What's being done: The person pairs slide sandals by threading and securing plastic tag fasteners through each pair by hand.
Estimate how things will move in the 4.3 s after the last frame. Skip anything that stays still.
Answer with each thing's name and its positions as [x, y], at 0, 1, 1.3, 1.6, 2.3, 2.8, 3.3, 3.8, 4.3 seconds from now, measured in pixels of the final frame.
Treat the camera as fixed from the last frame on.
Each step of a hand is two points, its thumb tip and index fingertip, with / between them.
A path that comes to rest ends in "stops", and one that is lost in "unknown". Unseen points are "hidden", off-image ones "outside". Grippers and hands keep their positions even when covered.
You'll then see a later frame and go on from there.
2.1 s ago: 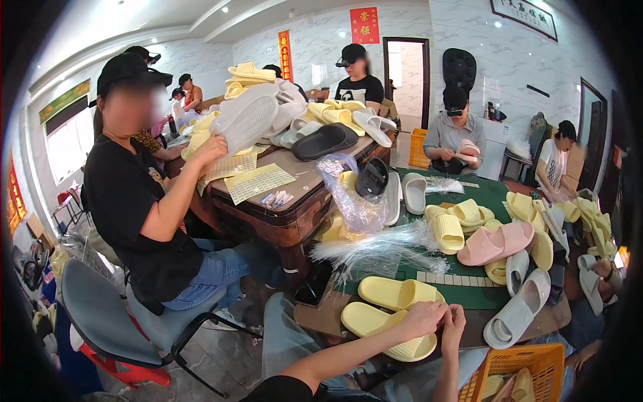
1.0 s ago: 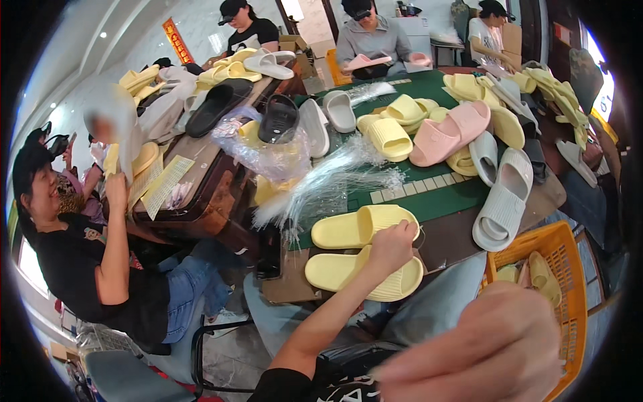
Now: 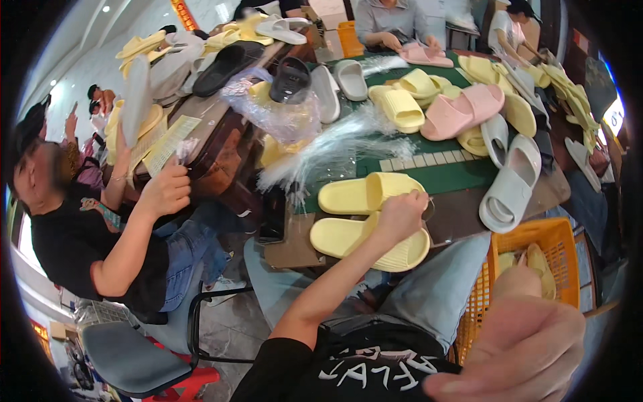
left hand: [419, 211]/[422, 202] [422, 214]/[422, 201] [420, 211]/[422, 201] [432, 209]/[428, 201] [420, 209]/[420, 199] [400, 243]/[393, 219] [399, 263]/[393, 232] stops
right hand: outside [424, 300]/[421, 260] [385, 276]/[369, 225] [407, 204]/[390, 187] [365, 301]/[367, 296] [358, 278]/[357, 267] [356, 269]/[356, 259] stops

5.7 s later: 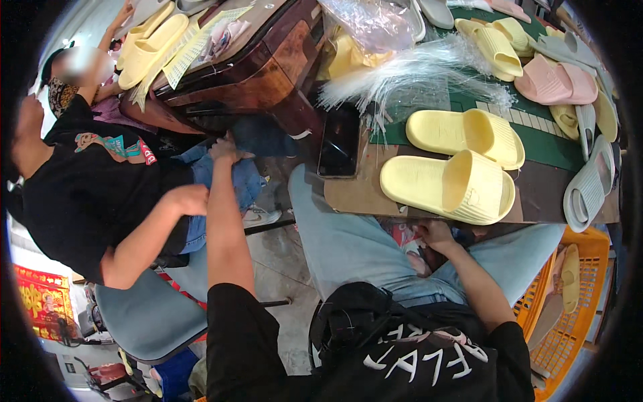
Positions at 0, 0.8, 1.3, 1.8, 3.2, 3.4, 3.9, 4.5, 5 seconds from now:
left hand: [252, 156]/[228, 132] [271, 157]/[257, 144] [290, 221]/[306, 215] unknown
right hand: [417, 230]/[418, 227] [414, 232]/[415, 228] [347, 264]/[337, 235] [360, 224]/[367, 210] [376, 205]/[373, 211] [374, 206]/[371, 213] [378, 210]/[377, 214] [266, 156]/[268, 168] unknown

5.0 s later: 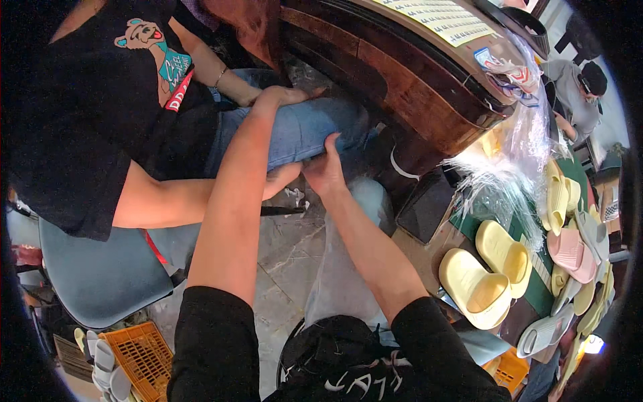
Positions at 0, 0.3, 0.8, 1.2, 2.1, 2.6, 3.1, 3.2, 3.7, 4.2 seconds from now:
clear plastic tag fastener: hidden hidden hidden hidden [544, 227] [515, 262] [445, 320] [428, 303] [322, 170] [285, 105]
left hand: [321, 93]/[315, 89] [300, 102]/[300, 96] [320, 127]/[309, 125] [357, 194]/[354, 184] [490, 209]/[497, 200] [482, 190]/[489, 175] [480, 278]/[503, 250] [434, 300]/[448, 271] [309, 199]/[318, 203] [286, 133]/[291, 133]

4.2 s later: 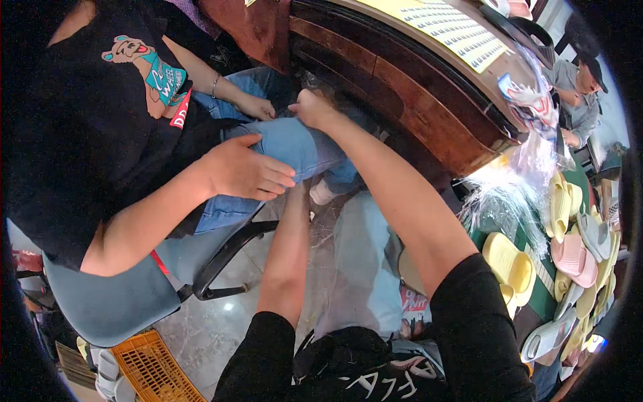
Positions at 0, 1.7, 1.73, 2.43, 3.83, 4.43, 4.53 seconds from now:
clear plastic tag fastener: [293, 117] [329, 146] [330, 146] [336, 140] [336, 126] stops
left hand: [294, 145]/[299, 144] [333, 168]/[334, 167] [334, 167]/[335, 165] [331, 150]/[335, 145] [336, 137]/[331, 126] [335, 132]/[333, 122] [335, 132]/[334, 123]
right hand: [290, 108]/[300, 106] [321, 123]/[327, 118] [321, 123]/[327, 118] [321, 129]/[328, 127] [330, 120]/[332, 122] stops

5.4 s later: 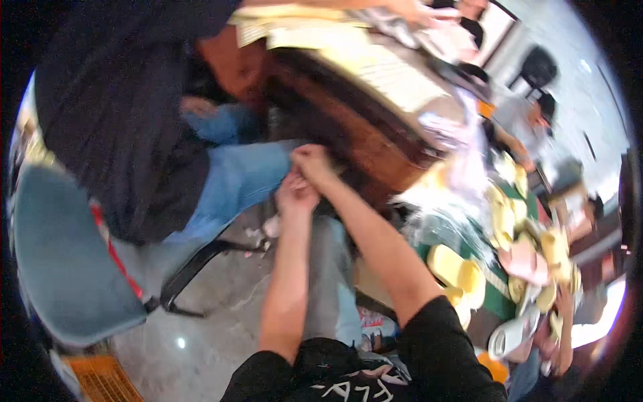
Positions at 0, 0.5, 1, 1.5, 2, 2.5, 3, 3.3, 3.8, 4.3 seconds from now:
clear plastic tag fastener: [294, 163] hidden hidden hidden hidden [277, 277] [288, 286] stops
left hand: [292, 170]/[294, 166] [274, 245]/[275, 250] [253, 299]/[255, 288] [252, 300]/[254, 286] [268, 280]/[268, 283] [275, 284]/[274, 279] [282, 288]/[282, 286] [284, 287]/[288, 285] [282, 285]/[282, 285] [280, 284]/[281, 283]
right hand: [292, 157]/[290, 158] [303, 241]/[307, 239] [336, 299]/[332, 294] [340, 287]/[332, 288] [337, 291]/[337, 293] [342, 286]/[335, 284] [336, 290]/[336, 289] [331, 289]/[336, 287] [334, 289]/[339, 290] [326, 290]/[334, 287]

